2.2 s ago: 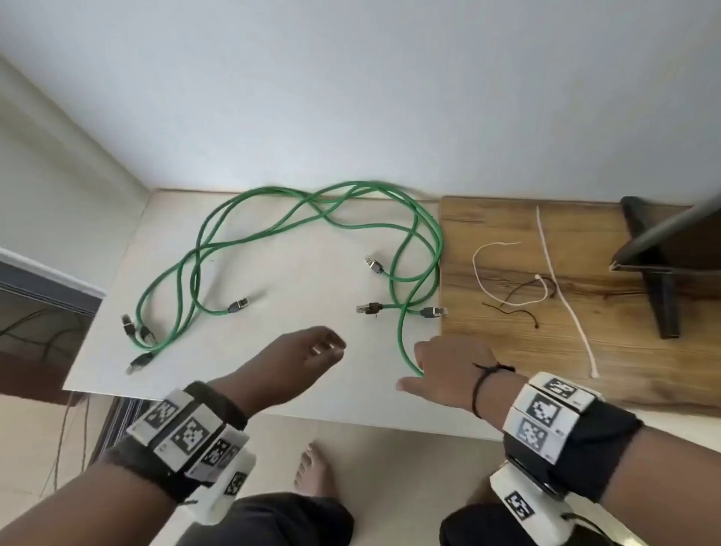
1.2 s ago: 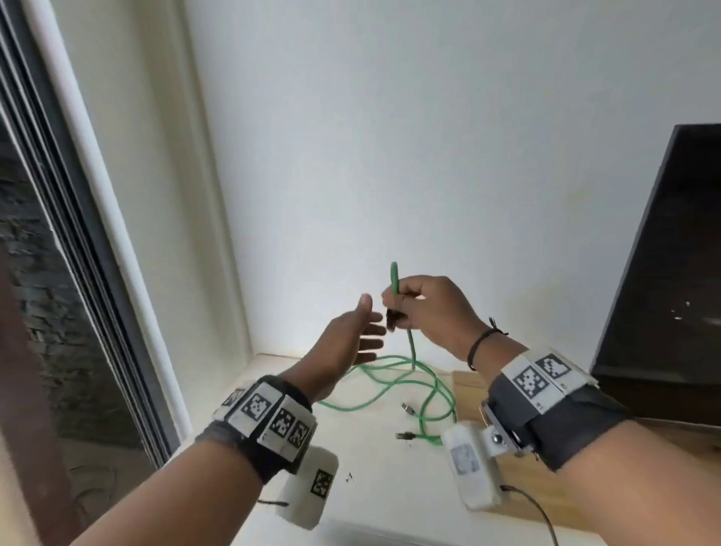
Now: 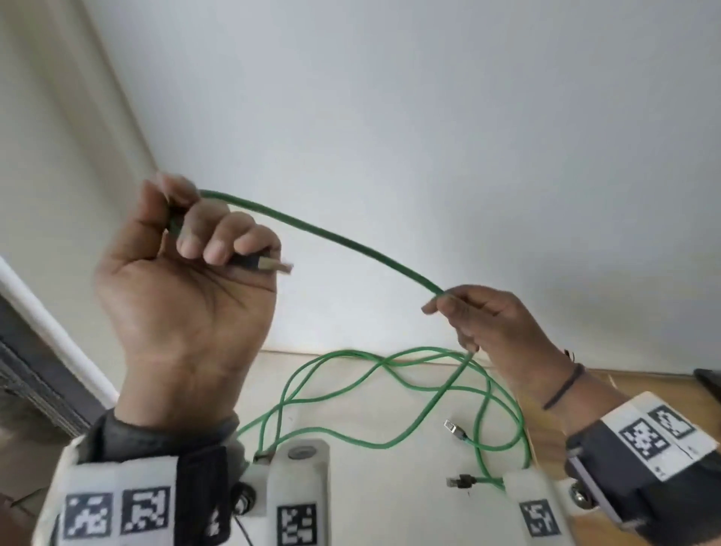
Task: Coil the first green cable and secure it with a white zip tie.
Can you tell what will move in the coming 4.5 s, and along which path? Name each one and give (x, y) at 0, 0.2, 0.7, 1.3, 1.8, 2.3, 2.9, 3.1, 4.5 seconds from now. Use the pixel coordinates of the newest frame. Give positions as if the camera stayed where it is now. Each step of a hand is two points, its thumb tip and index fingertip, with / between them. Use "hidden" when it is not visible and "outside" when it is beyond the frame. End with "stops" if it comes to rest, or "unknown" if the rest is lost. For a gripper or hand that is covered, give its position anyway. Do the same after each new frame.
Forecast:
green cable: (443, 391) (437, 466) (520, 405) (683, 391) (371, 464) (401, 500) (414, 487) (406, 475) (393, 463)
left hand: (171, 187)/(177, 197) outside outside/(23, 298) outside (229, 351)/(244, 362) (400, 428)/(392, 411) (404, 427)/(441, 453) (379, 418)/(404, 421) (387, 414)/(401, 412)
right hand: (437, 302)/(425, 314) (362, 351)/(358, 348) (473, 462)/(455, 435) (640, 336)/(595, 309) (432, 525)/(409, 485) (480, 537)/(467, 512) (477, 502)/(460, 484) outside/(423, 538) (467, 540)/outside

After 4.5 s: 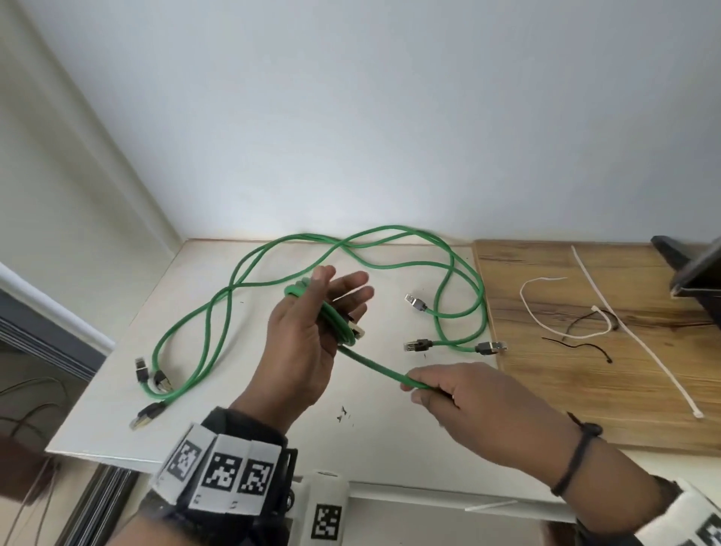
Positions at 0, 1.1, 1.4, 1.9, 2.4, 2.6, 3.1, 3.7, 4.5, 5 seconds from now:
green cable: (335, 322) (432, 357) (440, 394) (421, 367) (411, 360) (407, 358) (406, 350) (412, 365) (364, 330) (339, 319)
white zip tie: (542, 325) (542, 325) (542, 325) (529, 311) (514, 333) (511, 334) (504, 255) (434, 345) (407, 352) (401, 349)
left hand: (325, 268)/(345, 271) (461, 373)/(455, 399) (454, 352)/(453, 380) (417, 331)/(427, 349) (402, 323)/(407, 341) (397, 321)/(402, 336) (395, 318)/(393, 348) (410, 321)/(420, 345) (348, 298)/(364, 312) (318, 288)/(336, 301)
right hand: (412, 387)/(402, 400) (442, 318)/(447, 351) (452, 312)/(452, 346) (539, 315)/(538, 322) (532, 315)/(528, 325) (523, 302)/(526, 315) (520, 266)/(510, 276) (436, 346)/(430, 351) (421, 369)/(415, 375) (434, 374)/(424, 379)

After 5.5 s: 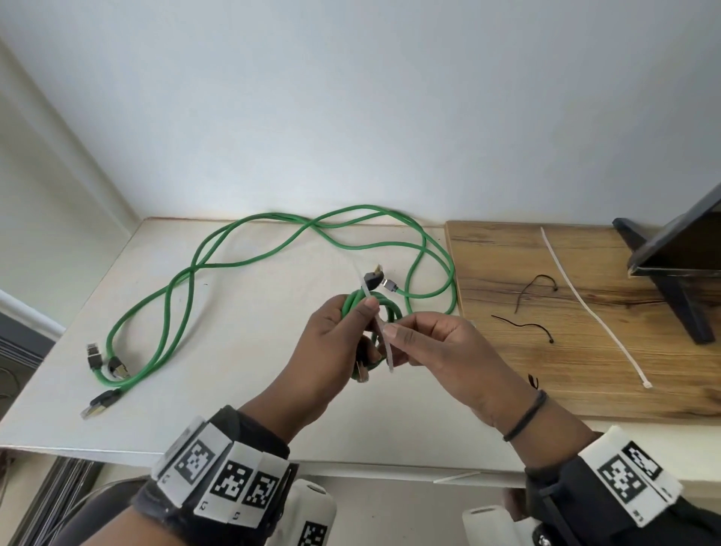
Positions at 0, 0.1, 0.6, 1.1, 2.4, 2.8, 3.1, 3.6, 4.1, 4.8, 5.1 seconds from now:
green cable: (367, 329) (367, 329) (337, 312) (336, 318) (334, 299) (367, 322) (362, 321) (393, 338) (403, 342) (399, 344) (393, 353)
white zip tie: (385, 343) (387, 348) (378, 340) (480, 338) (357, 316) (411, 391) (383, 358) (431, 387) (431, 386) (429, 398) (422, 381)
left hand: (371, 299)/(374, 322) (374, 299)/(377, 323) (322, 278)/(331, 296) (318, 282)/(329, 301) (348, 295)/(348, 320) (378, 325)/(372, 339) (373, 324)/(364, 337) (401, 347)/(391, 346) (408, 359)/(397, 360) (411, 351)/(396, 343) (396, 344)/(388, 316)
right hand: (385, 325)/(379, 339) (383, 333)/(379, 343) (384, 350)/(389, 356) (393, 361)/(395, 370) (438, 288)/(459, 243) (396, 340)/(388, 346) (424, 296)/(405, 301) (412, 312)/(401, 304) (426, 298)/(426, 292) (409, 316)/(406, 314) (401, 318)/(397, 320)

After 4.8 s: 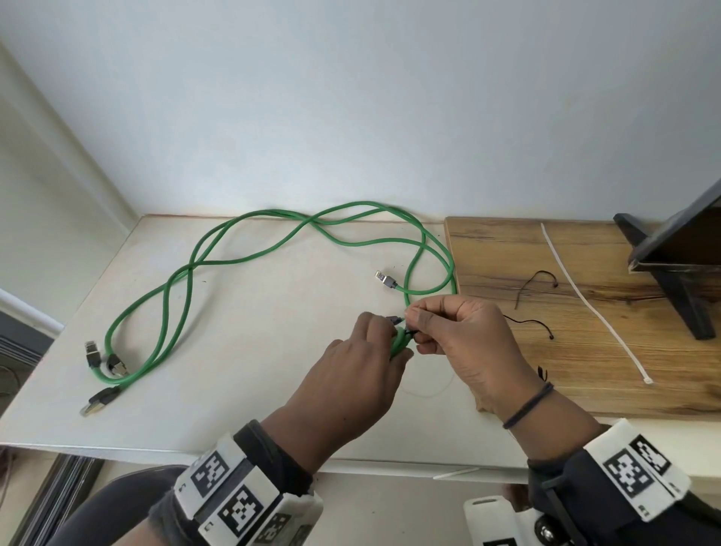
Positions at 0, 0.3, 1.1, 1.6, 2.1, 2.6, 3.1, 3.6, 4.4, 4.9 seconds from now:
green cable: (399, 341) (392, 350) (386, 349) (388, 350) (385, 350) (383, 352) (390, 345) (393, 347) (386, 348) (380, 347)
white zip tie: (428, 395) (421, 378) (413, 375) (413, 376) (414, 374) (410, 378) (404, 361) (405, 366) (409, 362) (410, 354)
left hand: (411, 348)/(395, 340) (395, 341)/(387, 313) (389, 303)/(391, 320) (365, 313)/(392, 317) (386, 298)/(394, 321) (351, 314)/(386, 321) (392, 300)/(380, 302) (389, 300)/(377, 308) (394, 301)/(402, 308) (390, 304)/(392, 317)
right hand: (409, 312)/(406, 311) (400, 315)/(397, 316) (404, 309)/(399, 301) (404, 307)/(402, 299) (401, 307)/(399, 295) (413, 297)/(420, 288) (427, 286)/(430, 279) (431, 287)/(433, 280) (407, 312)/(402, 303) (409, 306)/(403, 293)

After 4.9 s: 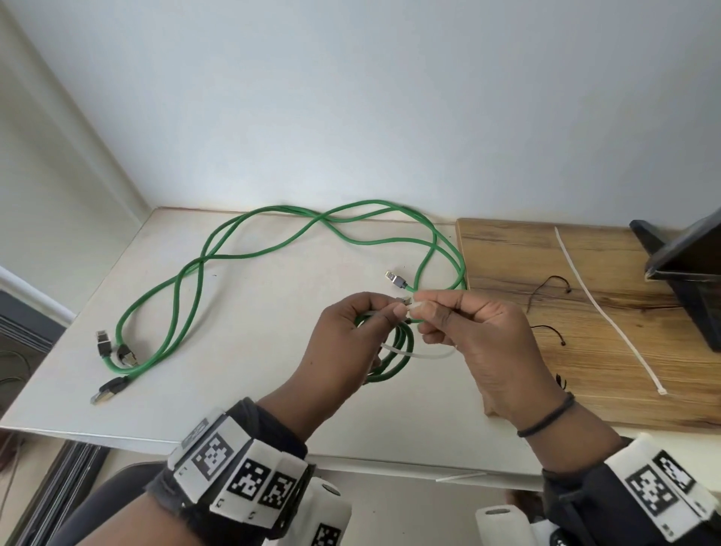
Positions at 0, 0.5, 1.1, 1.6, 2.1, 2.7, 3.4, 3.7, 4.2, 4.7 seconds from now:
green cable: (391, 348) (390, 339) (391, 344) (388, 340) (399, 335) (400, 346) (405, 349) (406, 349) (396, 352) (391, 355)
white zip tie: (421, 356) (415, 351) (415, 348) (421, 352) (413, 367) (416, 377) stops
left hand: (402, 305)/(404, 318) (398, 296)/(400, 311) (401, 301)/(403, 313) (400, 295)/(402, 308) (411, 290)/(412, 306) (415, 293)/(417, 311) (416, 295)/(420, 310) (413, 294)/(419, 305) (409, 299)/(411, 315) (403, 301)/(408, 318)
right hand: (422, 307)/(416, 295) (435, 298)/(425, 286) (418, 316)/(431, 316) (469, 308)/(454, 307) (447, 303)/(440, 282) (442, 312)/(434, 285) (435, 312)/(430, 290) (444, 310)/(428, 287) (431, 316)/(427, 293) (419, 314)/(419, 293)

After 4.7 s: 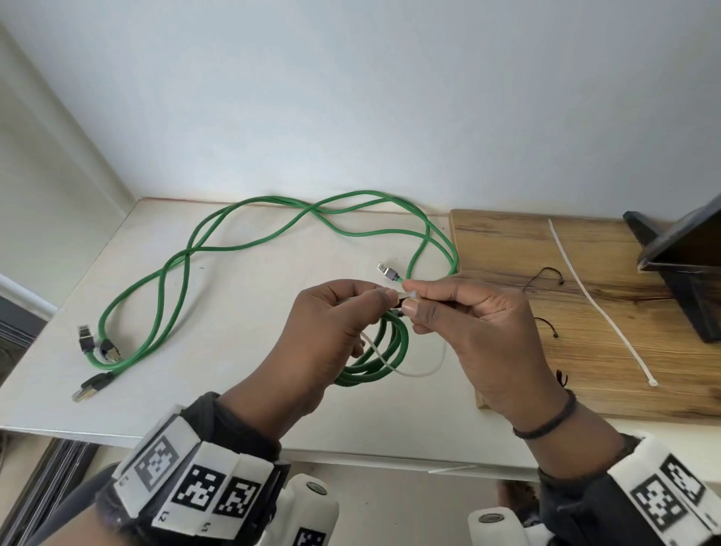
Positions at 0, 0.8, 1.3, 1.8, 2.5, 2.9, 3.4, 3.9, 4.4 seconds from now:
green cable: (377, 349) (378, 344) (362, 320) (370, 320) (368, 320) (372, 335) (357, 324) (363, 322) (368, 331)
white zip tie: (406, 374) (403, 370) (397, 350) (403, 369) (409, 361) (409, 293) (484, 253) (397, 325) (399, 319)
left hand: (391, 293)/(395, 311) (393, 294)/(396, 304) (404, 308)/(409, 296) (409, 313)/(413, 308) (411, 311)/(413, 307) (382, 299)/(391, 313) (360, 295)/(363, 309) (382, 312)/(389, 306) (384, 319)/(398, 312)
right hand: (407, 306)/(406, 284) (409, 300)/(399, 286) (409, 299)/(405, 298) (424, 297)/(415, 298) (426, 292)/(421, 298) (488, 262)/(473, 266) (620, 206)/(615, 203) (446, 308)/(430, 261) (401, 299)/(430, 339)

